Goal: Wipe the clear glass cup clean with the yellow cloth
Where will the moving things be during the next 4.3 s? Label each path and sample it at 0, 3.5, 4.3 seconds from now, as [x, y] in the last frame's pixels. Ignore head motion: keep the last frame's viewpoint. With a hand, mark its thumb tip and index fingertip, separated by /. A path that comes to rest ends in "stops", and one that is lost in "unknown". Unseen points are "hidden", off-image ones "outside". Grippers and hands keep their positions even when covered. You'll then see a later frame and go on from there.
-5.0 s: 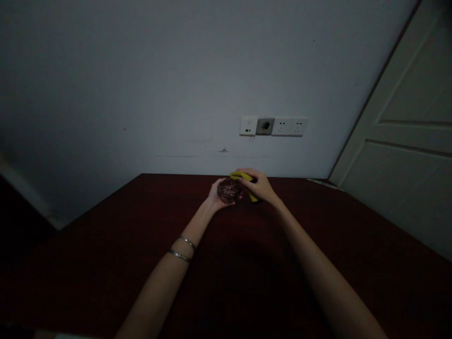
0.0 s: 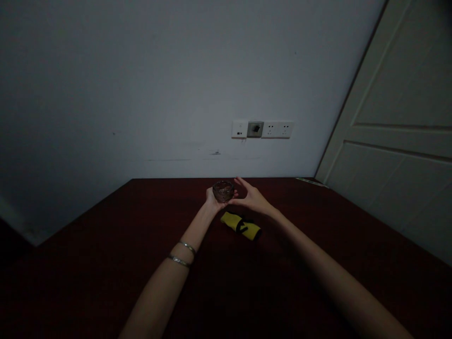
clear glass cup: [223, 192] [298, 212] [299, 212]
right hand: [231, 203]/[237, 175] [305, 224]/[296, 203] [305, 224]/[296, 201]

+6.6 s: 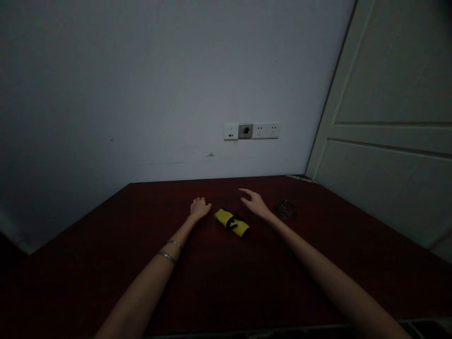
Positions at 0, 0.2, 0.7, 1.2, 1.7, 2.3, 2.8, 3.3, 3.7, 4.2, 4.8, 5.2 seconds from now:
clear glass cup: [285, 208] [285, 208] [285, 208] [286, 207] [281, 200] [212, 192] [176, 207] [174, 212] stops
yellow cloth with black trim: [232, 222] [232, 222] [232, 222] [232, 222] [232, 222] [232, 222] [232, 222] [232, 222] [232, 222] [232, 222] [237, 224] [224, 219]
left hand: [211, 204]/[206, 200] [226, 199]/[220, 191] [285, 217]/[274, 198] [286, 216]/[281, 202] [281, 209]/[279, 197] [207, 201]/[210, 188] [171, 216]/[176, 202] [169, 222]/[174, 207] [169, 222]/[174, 208] [180, 209]/[185, 196] [225, 229]/[231, 222] [202, 216]/[203, 210]
right hand: [242, 199]/[238, 189] [262, 192]/[260, 175] [295, 216]/[296, 192] [291, 218]/[290, 195] [285, 211]/[288, 189] [212, 203]/[217, 180] [177, 218]/[182, 194] [175, 224]/[180, 198] [175, 224]/[180, 201] [209, 222]/[203, 204] [240, 229]/[239, 218] [238, 226]/[234, 212]

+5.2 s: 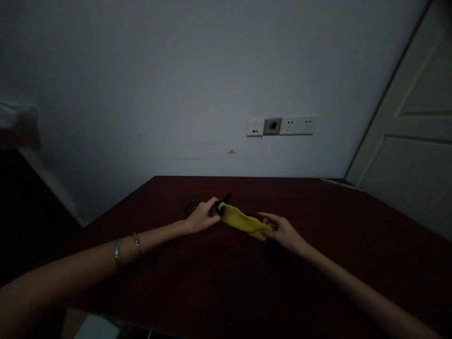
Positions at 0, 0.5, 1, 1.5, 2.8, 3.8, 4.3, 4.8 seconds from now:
clear glass cup: [194, 206] [194, 206] [194, 206] [194, 206] [194, 206] [193, 207] [193, 208] [224, 204]
yellow cloth with black trim: [244, 221] [196, 229] [189, 233] [189, 233] [198, 215] [195, 216] [195, 218] [226, 215]
left hand: [221, 216]/[222, 210] [174, 225]/[173, 218] [160, 233]/[157, 238] [159, 253]/[176, 234] [177, 211]/[180, 211] [181, 199]/[188, 198] [185, 196]/[192, 197] [214, 193]/[221, 193]
right hand: [260, 232]/[256, 215] [212, 241]/[211, 215] [209, 233]/[206, 214] [211, 249]/[198, 237] [213, 206]/[209, 205] [203, 192]/[201, 193] [200, 194]/[198, 194] [234, 188]/[227, 190]

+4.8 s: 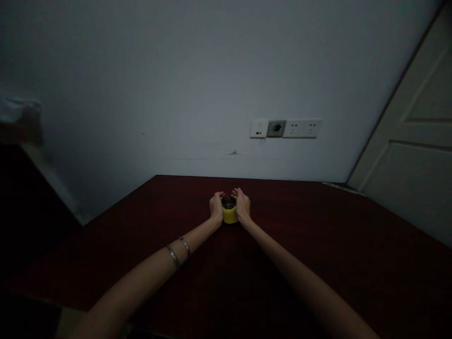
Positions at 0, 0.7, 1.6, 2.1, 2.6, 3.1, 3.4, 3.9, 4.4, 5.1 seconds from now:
clear glass cup: [229, 204] [263, 216] [264, 217] [264, 218] [262, 218] [262, 218] [262, 218] [262, 218] [262, 218] [257, 218]
yellow cloth with black trim: [230, 216] [259, 229] [259, 231] [259, 232] [258, 230] [253, 230] [253, 226] [273, 179] [268, 193] [286, 194]
left hand: [218, 193]/[224, 194] [244, 202]/[251, 201] [245, 204]/[251, 203] [245, 204]/[251, 204] [239, 199]/[244, 199] [226, 189]/[232, 189] [229, 178]/[235, 177] [274, 176]/[273, 167] [264, 189]/[267, 181] [253, 228]/[255, 205]
right hand: [238, 189]/[230, 191] [270, 201]/[260, 199] [269, 203]/[259, 203] [268, 204]/[258, 206] [266, 205]/[263, 199] [263, 232]/[259, 226] [259, 224]/[257, 221] [275, 172]/[275, 171] [267, 192]/[268, 176] [286, 194]/[285, 192]

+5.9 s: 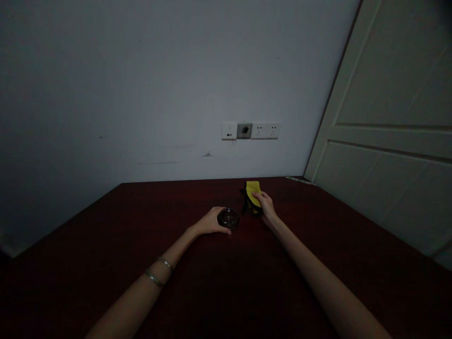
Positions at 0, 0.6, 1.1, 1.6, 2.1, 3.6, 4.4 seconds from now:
clear glass cup: [228, 218] [226, 215] [225, 206] [228, 210] [226, 209] [225, 206] [217, 185]
yellow cloth with black trim: [254, 196] [251, 197] [234, 193] [236, 203] [234, 204] [239, 199] [242, 180]
left hand: [230, 236]/[229, 210] [230, 228]/[226, 212] [233, 216]/[225, 197] [233, 223]/[228, 200] [231, 221]/[224, 198] [231, 218]/[222, 197] [207, 178]/[223, 183]
right hand: [253, 193]/[254, 193] [251, 195]/[251, 193] [243, 198]/[233, 188] [239, 215]/[229, 213] [233, 214]/[225, 211] [243, 201]/[236, 191] [250, 188]/[240, 174]

